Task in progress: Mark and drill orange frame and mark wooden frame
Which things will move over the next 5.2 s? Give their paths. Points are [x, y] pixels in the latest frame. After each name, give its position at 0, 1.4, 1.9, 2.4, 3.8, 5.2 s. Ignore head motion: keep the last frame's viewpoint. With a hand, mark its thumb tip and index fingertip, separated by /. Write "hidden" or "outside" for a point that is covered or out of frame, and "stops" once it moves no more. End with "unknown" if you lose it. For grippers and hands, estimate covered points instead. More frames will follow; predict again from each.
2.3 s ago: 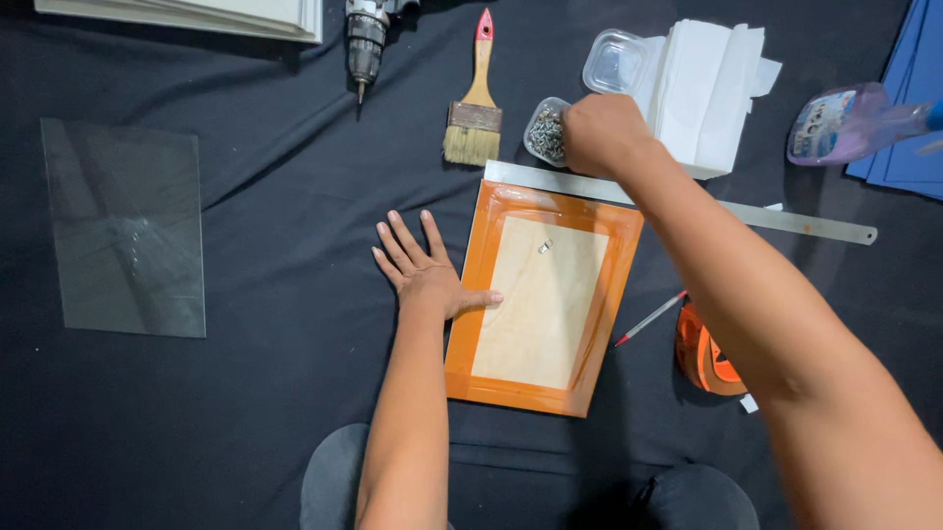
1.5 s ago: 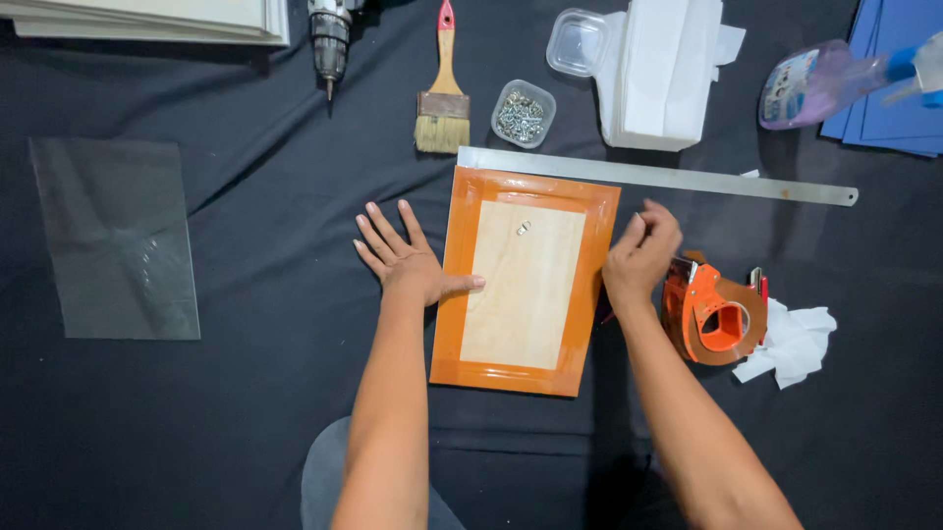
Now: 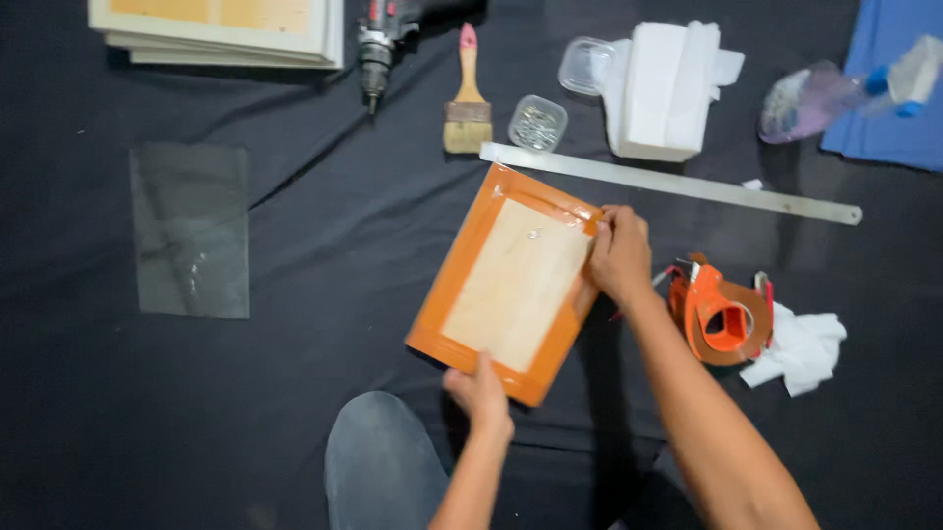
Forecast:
orange-taped picture frame: [511, 284] [466, 265] stops
black cordless drill: [387, 26] [387, 26] [387, 26] [387, 26] [387, 26] [496, 80]
small metal hanger: [533, 233] [543, 264] [569, 292] [576, 276] stops
left hand: [483, 352]/[469, 363] [543, 273]/[539, 265] [567, 287]/[568, 286] [524, 286]/[504, 266] [333, 293]/[317, 302] [329, 287]/[315, 296]
right hand: [604, 227]/[603, 226] [561, 289]/[563, 275] [569, 292]/[571, 284] [580, 273]/[579, 273] [521, 178]/[523, 175] [478, 145]/[474, 129]

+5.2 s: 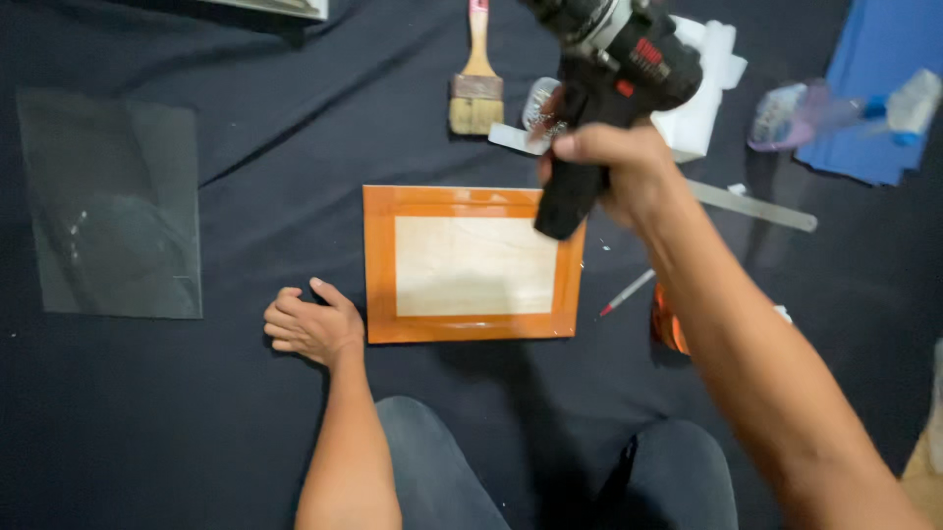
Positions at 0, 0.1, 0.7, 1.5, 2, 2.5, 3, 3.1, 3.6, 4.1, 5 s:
black cordless drill: [611, 81] [640, 166] outside [657, 435] stops
left hand: [316, 283]/[299, 293] [315, 283]/[296, 293] [311, 278]/[287, 279] [589, 268]/[572, 268] [574, 266]/[568, 278] [572, 273]/[567, 262] [571, 274]/[571, 275] [576, 271]/[574, 273] [578, 265]/[581, 264] [575, 266]/[580, 264] [610, 242]/[609, 249]
right hand: [562, 150]/[548, 128] [591, 233]/[585, 219] outside [655, 460]/[622, 434] [646, 459]/[615, 432] stops

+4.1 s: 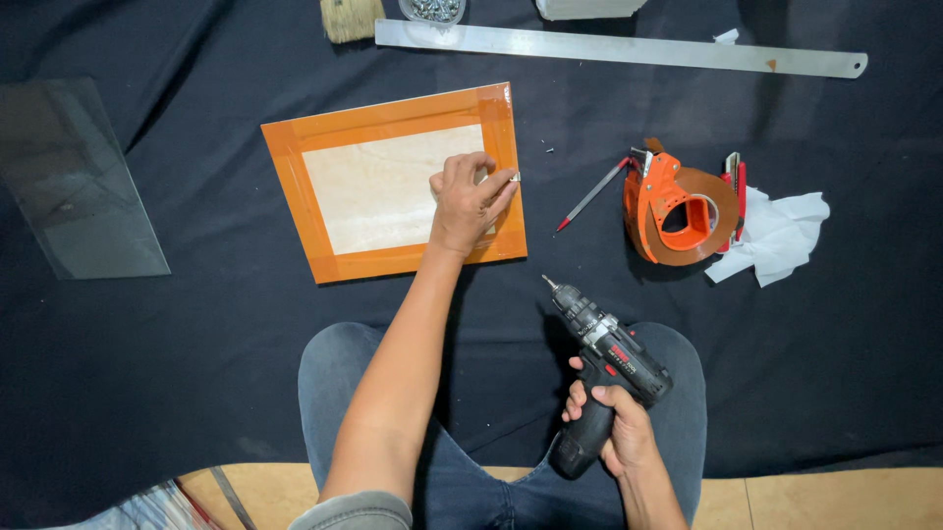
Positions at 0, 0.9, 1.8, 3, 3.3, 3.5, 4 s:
black cordless drill: [614, 365] [615, 366] [639, 371] [623, 372] [623, 371] [620, 371] [628, 334]
small screw: [550, 149] hidden hidden [559, 274] [558, 276] [551, 283] [562, 248]
left hand: [512, 181]/[512, 178] [548, 146]/[548, 155] [544, 268]/[541, 268] [553, 269]/[558, 273] [552, 270]/[557, 273] [547, 277]/[547, 284] [551, 243]/[556, 237]
right hand: [594, 392]/[571, 362] [595, 391]/[572, 362] [625, 389]/[599, 364] [607, 393]/[584, 374] [605, 392]/[583, 374] [605, 392]/[580, 377] [596, 365]/[584, 352]

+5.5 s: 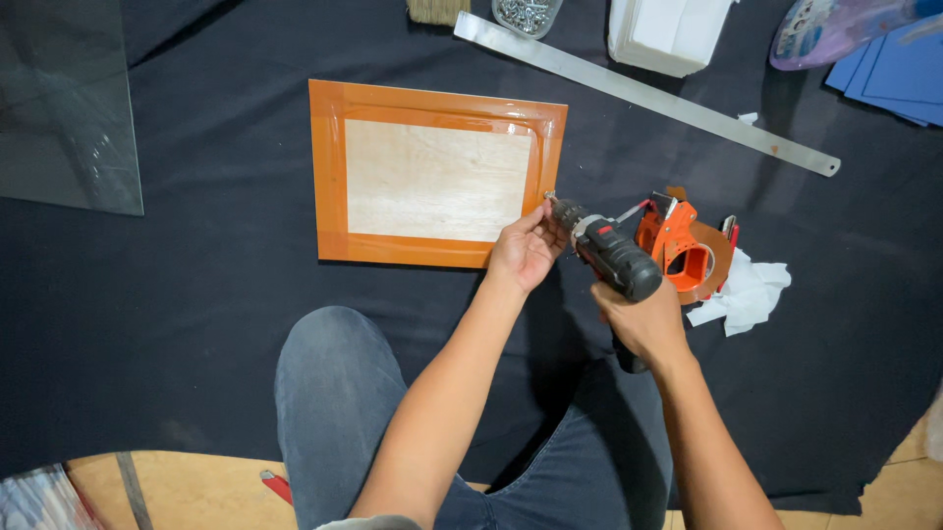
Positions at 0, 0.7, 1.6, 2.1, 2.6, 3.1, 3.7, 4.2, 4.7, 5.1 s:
orange-taped picture frame: [436, 178] [436, 178] [430, 173] [432, 171] [431, 177] [431, 179] [434, 178] [450, 174] [472, 185] [509, 173]
black cordless drill: [613, 262] [507, 264] [402, 314] [422, 305] [463, 304] [664, 186] [734, 173] stops
small metal hanger: [550, 194] [550, 194] [550, 194] [550, 194] [550, 194] [550, 194] [550, 194] [595, 194] [597, 206] [602, 206]
left hand: [544, 207]/[551, 199] [547, 205]/[554, 200] [542, 225]/[528, 188] [543, 222]/[529, 188] [547, 222]/[529, 190] [377, 230]/[269, 192] [357, 193]/[312, 186] [256, 177]/[310, 181] [331, 139]/[344, 197] [350, 134]/[368, 169]
right hand: [597, 283]/[601, 300] [599, 270]/[613, 306] [597, 260]/[612, 286] [595, 258]/[608, 281] [609, 261]/[638, 251] [664, 208]/[677, 143] [554, 218]/[563, 200] [569, 212]/[572, 196] [590, 206]/[577, 239] [663, 188]/[620, 210]

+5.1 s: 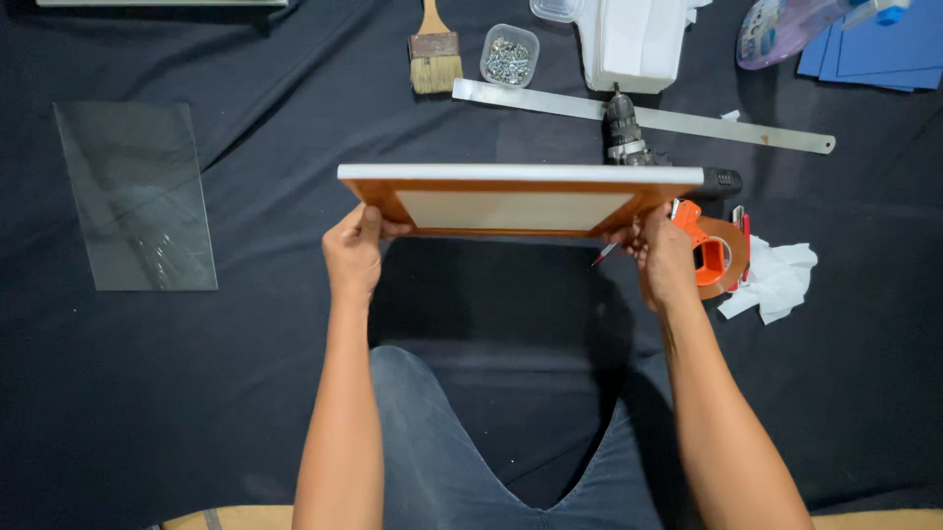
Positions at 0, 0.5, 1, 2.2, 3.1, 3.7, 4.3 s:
orange-taped picture frame: [516, 206] [513, 202] [515, 230] [583, 242] [516, 224] [538, 247] [542, 235]
small metal hanger: [607, 221] [612, 220] [616, 218] [609, 265] [647, 233] [651, 225] hidden
left hand: [379, 197]/[397, 224] [386, 191]/[387, 202] [388, 207]/[380, 220] [583, 261]/[552, 261] [386, 224]/[388, 218] [442, 260]/[447, 241] [411, 255]/[391, 232]
right hand: [658, 196]/[624, 222] [627, 200]/[624, 214] [650, 231]/[641, 214] [607, 262]/[607, 244] [635, 269]/[673, 211] [693, 241]/[690, 172] [668, 206]/[659, 191]

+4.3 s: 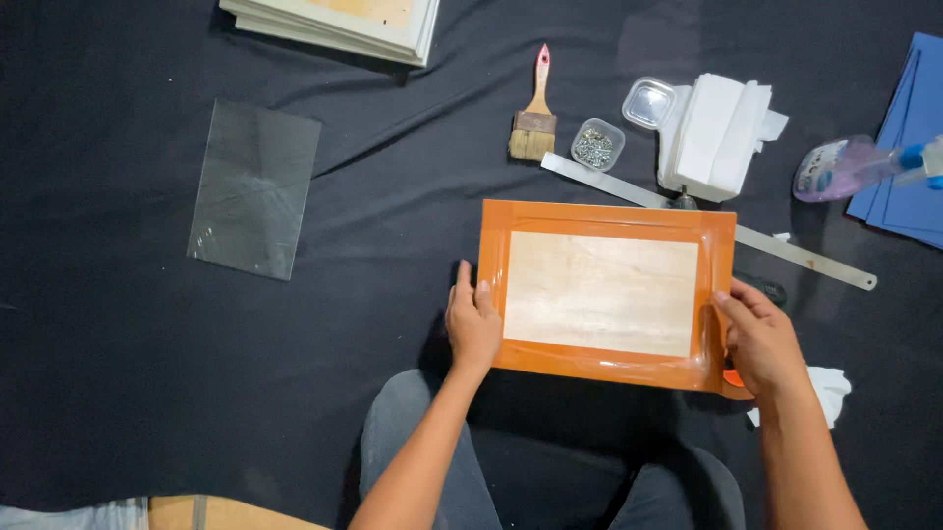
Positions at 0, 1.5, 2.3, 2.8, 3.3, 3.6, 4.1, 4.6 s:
orange-taped picture frame: [604, 294] outside [578, 5] outside outside outside [564, 1] [564, 1]
white wooden picture frame: [339, 12] [339, 12] [339, 12] [339, 12] [339, 12] [339, 12] outside outside
left hand: [479, 286]/[464, 263] [445, 246]/[410, 237] [446, 240]/[410, 232] stops
right hand: [723, 293]/[713, 280] [763, 14]/[769, 16] [631, 32]/[626, 30] [616, 23]/[618, 27] [616, 33]/[614, 32] [613, 34]/[624, 27] outside/[438, 16] outside/[430, 10]

